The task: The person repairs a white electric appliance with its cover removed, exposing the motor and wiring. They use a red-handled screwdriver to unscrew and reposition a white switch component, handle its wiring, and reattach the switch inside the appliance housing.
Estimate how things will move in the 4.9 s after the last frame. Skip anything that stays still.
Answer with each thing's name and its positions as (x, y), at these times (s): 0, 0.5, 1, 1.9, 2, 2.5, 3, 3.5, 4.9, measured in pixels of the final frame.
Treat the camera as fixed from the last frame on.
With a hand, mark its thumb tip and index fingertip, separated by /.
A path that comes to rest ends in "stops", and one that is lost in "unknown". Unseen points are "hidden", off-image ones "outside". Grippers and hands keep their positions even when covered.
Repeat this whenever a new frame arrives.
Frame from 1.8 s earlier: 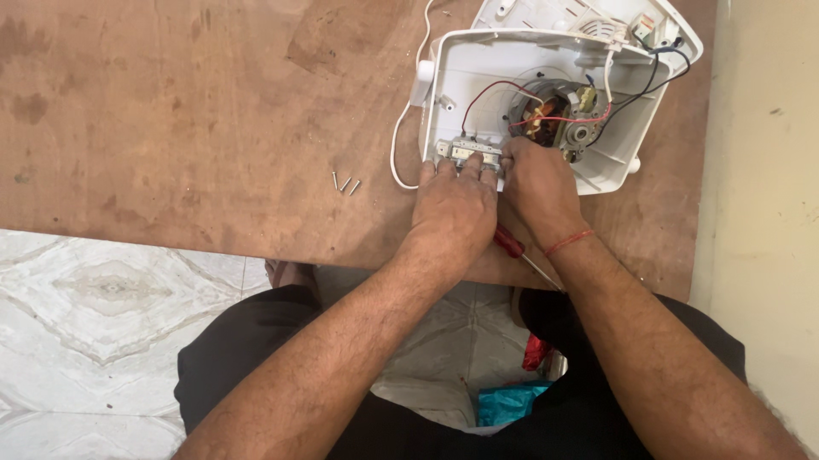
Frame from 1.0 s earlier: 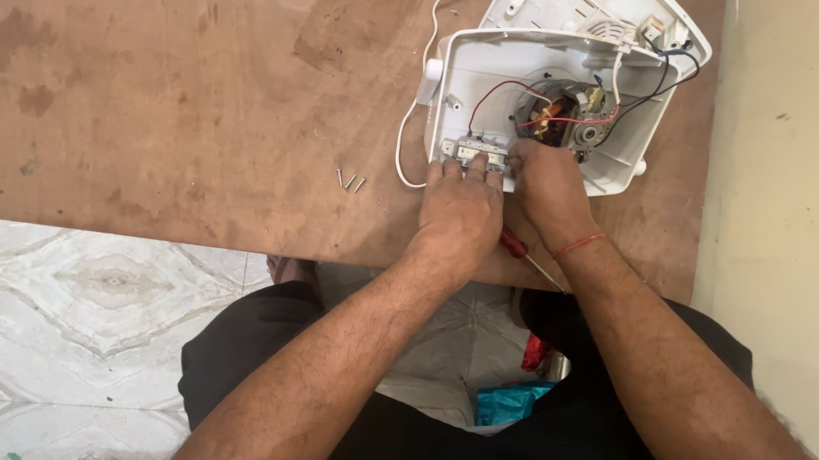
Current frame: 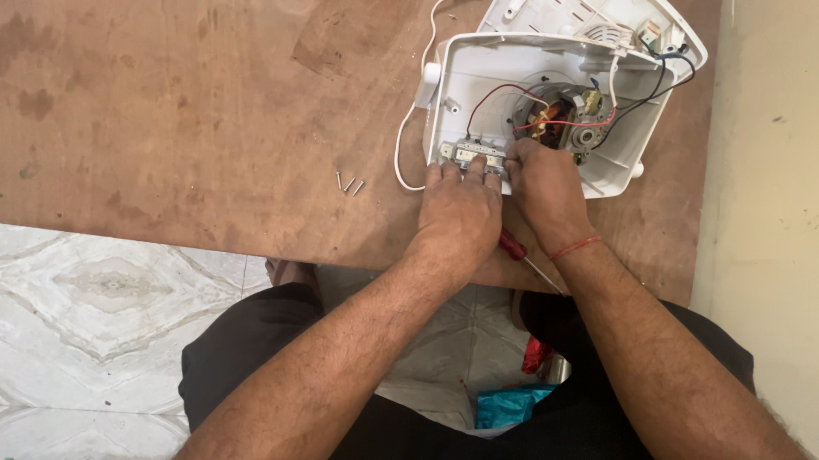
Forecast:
red-handled screwdriver: (525, 257) (525, 257) (525, 257) (525, 257) (525, 257) (525, 257) (519, 256) (498, 232) (550, 121)
left hand: (486, 204)/(488, 174) (484, 208)/(485, 178) (486, 205)/(487, 175) (485, 206)/(486, 175) (484, 207)/(486, 176) (483, 207)/(484, 179) (480, 194)/(481, 180) (474, 137)/(482, 127) (519, 144)/(525, 120)
right hand: (508, 159)/(510, 158) (512, 157)/(509, 156) (509, 158)/(507, 159) (508, 160)/(506, 160) (511, 160)/(507, 159) (531, 165)/(522, 152) (507, 236)/(524, 230) (494, 240)/(507, 231) (537, 133)/(577, 80)

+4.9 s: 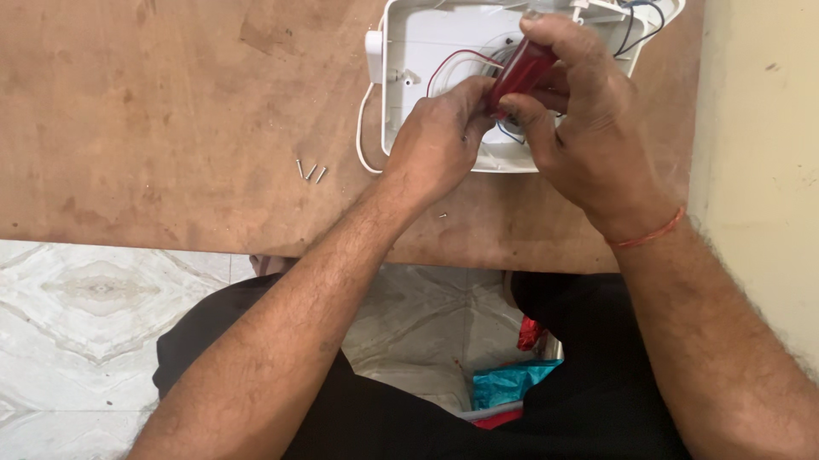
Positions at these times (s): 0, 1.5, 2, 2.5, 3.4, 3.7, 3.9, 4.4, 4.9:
left hand: (491, 116)/(497, 88) (484, 117)/(494, 91) (484, 117)/(493, 93) (489, 113)/(494, 90) (472, 120)/(475, 110) (495, 120)/(478, 114) (486, 117)/(476, 111) (483, 120)/(475, 118) (474, 122)/(476, 116)
right hand: (504, 102)/(536, 38) (500, 107)/(528, 42) (498, 108)/(529, 42) (493, 106)/(526, 40) (512, 90)/(514, 43) (496, 91)/(519, 37) (491, 93)/(521, 38) (505, 80)/(511, 56) (512, 83)/(517, 46)

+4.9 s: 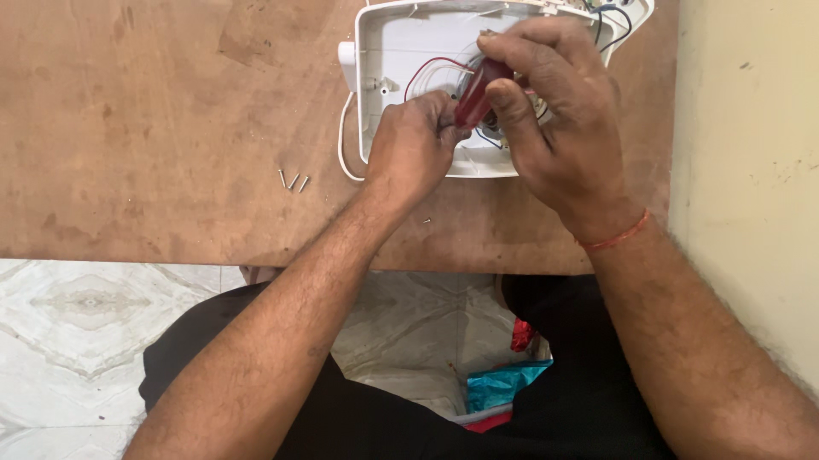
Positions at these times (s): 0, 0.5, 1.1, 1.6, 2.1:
right hand: (486, 90)/(489, 53) (467, 84)/(504, 55) (473, 88)/(508, 59) (478, 88)/(491, 50) (488, 87)/(490, 48)

